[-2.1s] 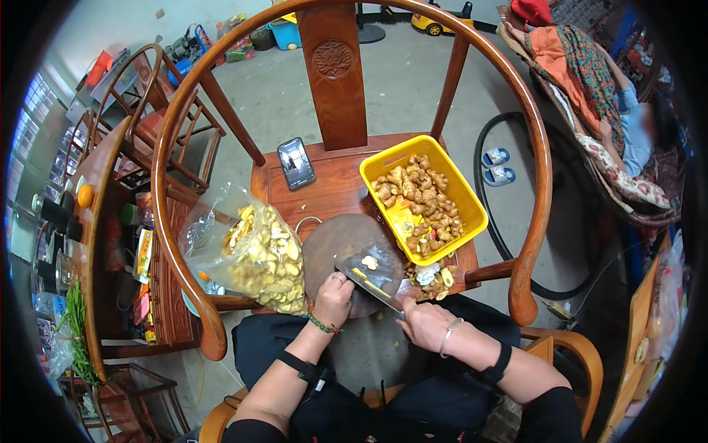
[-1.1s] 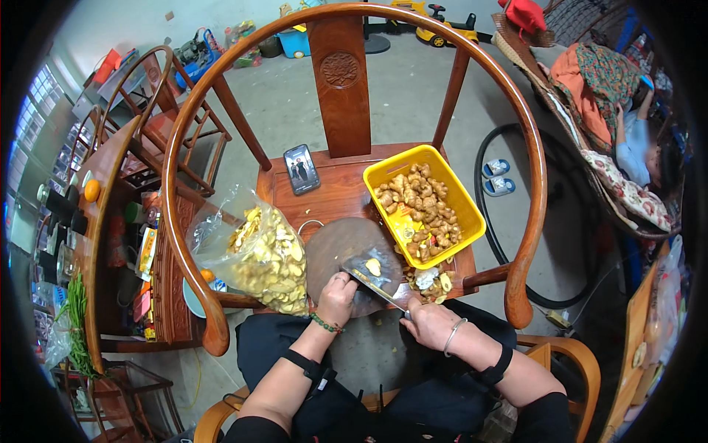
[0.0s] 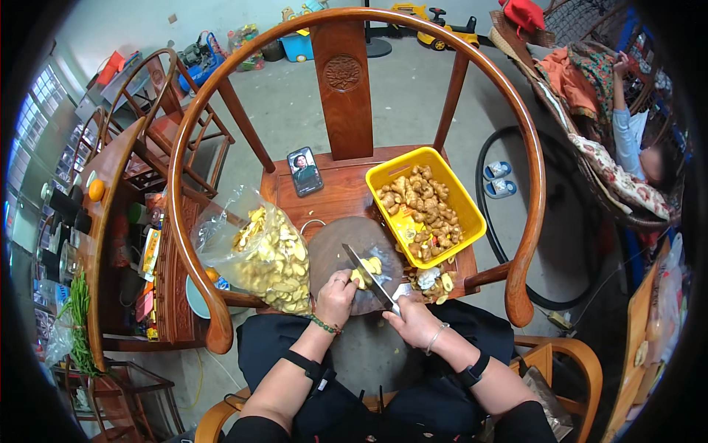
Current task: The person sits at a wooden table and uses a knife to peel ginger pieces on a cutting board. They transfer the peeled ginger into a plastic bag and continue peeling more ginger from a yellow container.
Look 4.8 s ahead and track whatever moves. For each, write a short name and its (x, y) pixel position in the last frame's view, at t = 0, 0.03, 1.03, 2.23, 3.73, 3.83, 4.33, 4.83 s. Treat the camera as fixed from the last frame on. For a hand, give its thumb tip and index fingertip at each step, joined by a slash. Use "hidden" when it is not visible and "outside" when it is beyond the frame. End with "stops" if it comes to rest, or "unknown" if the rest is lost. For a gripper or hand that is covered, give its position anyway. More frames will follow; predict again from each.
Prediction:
kitchen knife: (371, 278) (371, 280) (365, 282) (368, 287) (365, 284) (365, 283) (362, 284) (361, 261)
right hand: (385, 315)/(397, 309) (385, 316)/(397, 309) (386, 318)/(399, 310) (391, 323)/(404, 313) (386, 318)/(400, 310) (386, 318)/(400, 310) (381, 316)/(396, 312) (374, 295)/(386, 290)

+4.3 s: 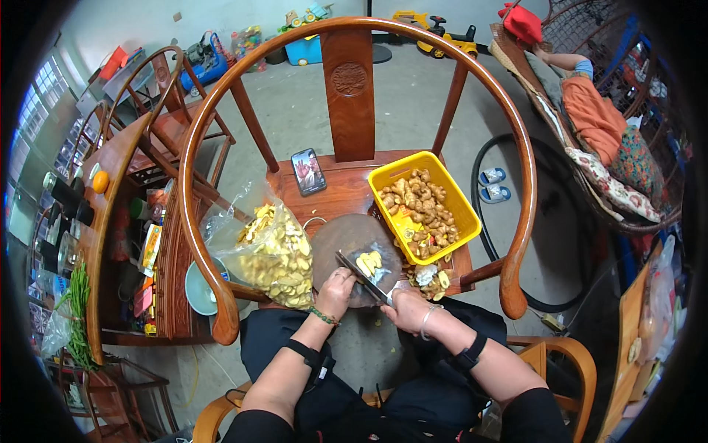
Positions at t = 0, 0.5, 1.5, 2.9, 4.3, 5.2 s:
kitchen knife: (364, 279) (363, 257) (388, 230) (371, 251) (358, 282) (364, 297)
bunch of ginger slices: (370, 261) (370, 261) (375, 252) hidden (323, 219) hidden
left hand: (350, 286)/(355, 276) (350, 278)/(355, 270) (364, 269)/(372, 261) (330, 177)/(327, 170) (310, 216)/(313, 211) (401, 234)/(401, 226)
right hand: (383, 310)/(396, 307) (375, 290)/(387, 285) (395, 273)/(407, 274) (388, 287)/(400, 277) (395, 304)/(394, 300) (388, 312)/(385, 309)

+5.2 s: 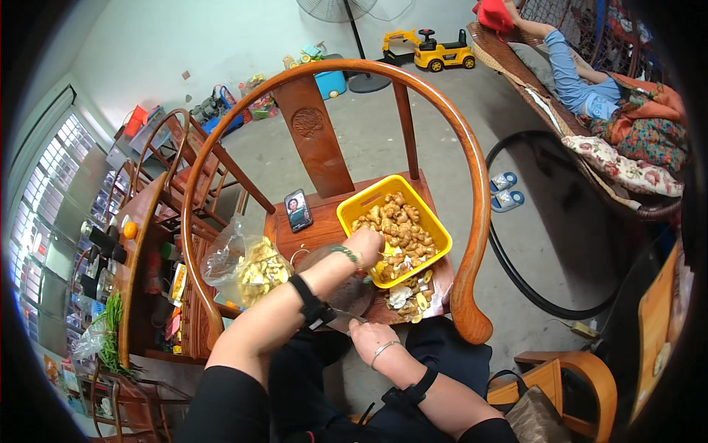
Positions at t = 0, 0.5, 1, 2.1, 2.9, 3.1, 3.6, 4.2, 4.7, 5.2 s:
kitchen knife: (337, 319) (340, 315) (342, 311) (356, 288) (349, 299) (354, 288) (352, 292) (349, 297) (347, 301) (345, 301)
knobby ginger piece: hidden hidden (365, 236) (338, 297) (340, 298) (339, 298) stops
left hand: (377, 259)/(378, 252) (393, 269)/(390, 266) (360, 241)/(368, 237) (343, 307)/(333, 298) (341, 304)/(335, 296) (338, 304)/(335, 293) (333, 301)/(322, 293) (335, 306)/(338, 295) stops
right hand: (360, 334)/(360, 330) (360, 339)/(360, 337) (369, 327)/(371, 325) (365, 316)/(379, 312) (362, 328)/(375, 323) (367, 320)/(380, 315) (366, 323)/(378, 315) (367, 328)/(379, 321) (369, 334)/(380, 327) (372, 333)/(377, 327)

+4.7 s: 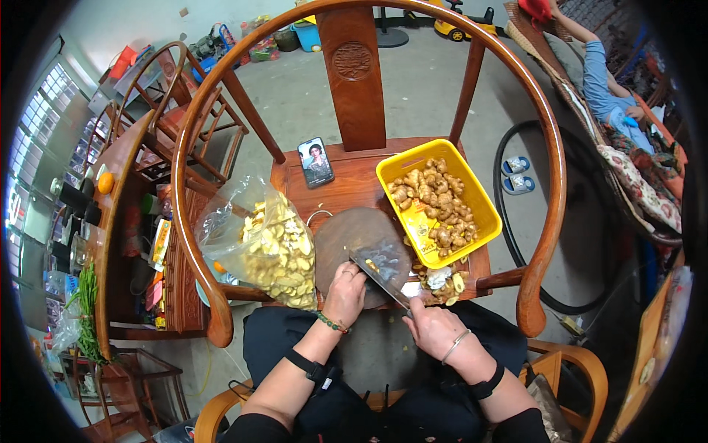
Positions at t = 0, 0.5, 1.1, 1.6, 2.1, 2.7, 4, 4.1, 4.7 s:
kitchen knife: (382, 280) (379, 281) (376, 271) (385, 281) (379, 284) (373, 273) (368, 271) (368, 272) (376, 284)
right hand: (407, 320)/(420, 312) (411, 319)/(416, 313) (399, 305)/(410, 295) (408, 317)/(420, 308) (409, 321)/(422, 313) (399, 310)/(408, 302) (395, 305)/(405, 299) (393, 304)/(404, 298) (402, 321)/(414, 313)

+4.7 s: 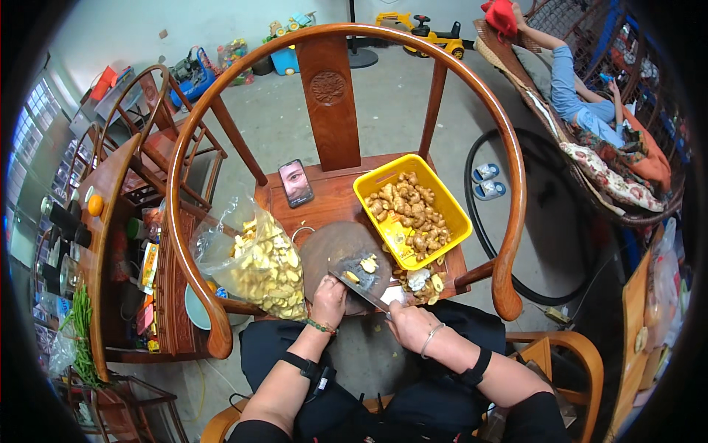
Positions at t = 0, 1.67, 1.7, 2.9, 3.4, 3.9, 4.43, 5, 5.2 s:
kitchen knife: (361, 290) (353, 286) (354, 287) (342, 267) (355, 282) (349, 282) (337, 270) (351, 282) (350, 283)
right hand: (389, 322)/(399, 313) (379, 314)/(388, 305) (382, 315)/(389, 306) (364, 293)/(371, 284) (383, 309)/(393, 302) (387, 313)/(387, 305) (367, 298)/(370, 290) (380, 311)/(388, 303) (386, 314)/(389, 304)

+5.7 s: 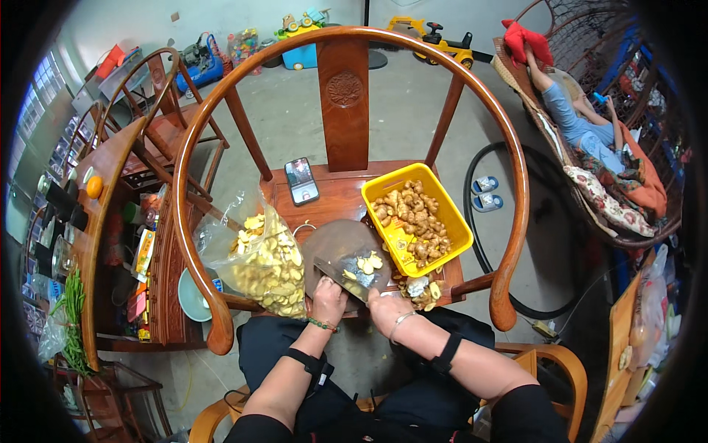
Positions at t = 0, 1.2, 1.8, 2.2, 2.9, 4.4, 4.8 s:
kitchen knife: (343, 281) (352, 279) (352, 289) (358, 295) (361, 305) (364, 302) (365, 301)
left hand: (345, 289)/(345, 281) (345, 287)/(345, 283) (350, 303)/(352, 297) stops
right hand: (377, 308)/(378, 302) (380, 307)/(387, 301) (373, 321)/(381, 309) (379, 327)/(390, 320) (390, 339)/(400, 333) (389, 336)/(399, 327) (388, 332)/(393, 321)

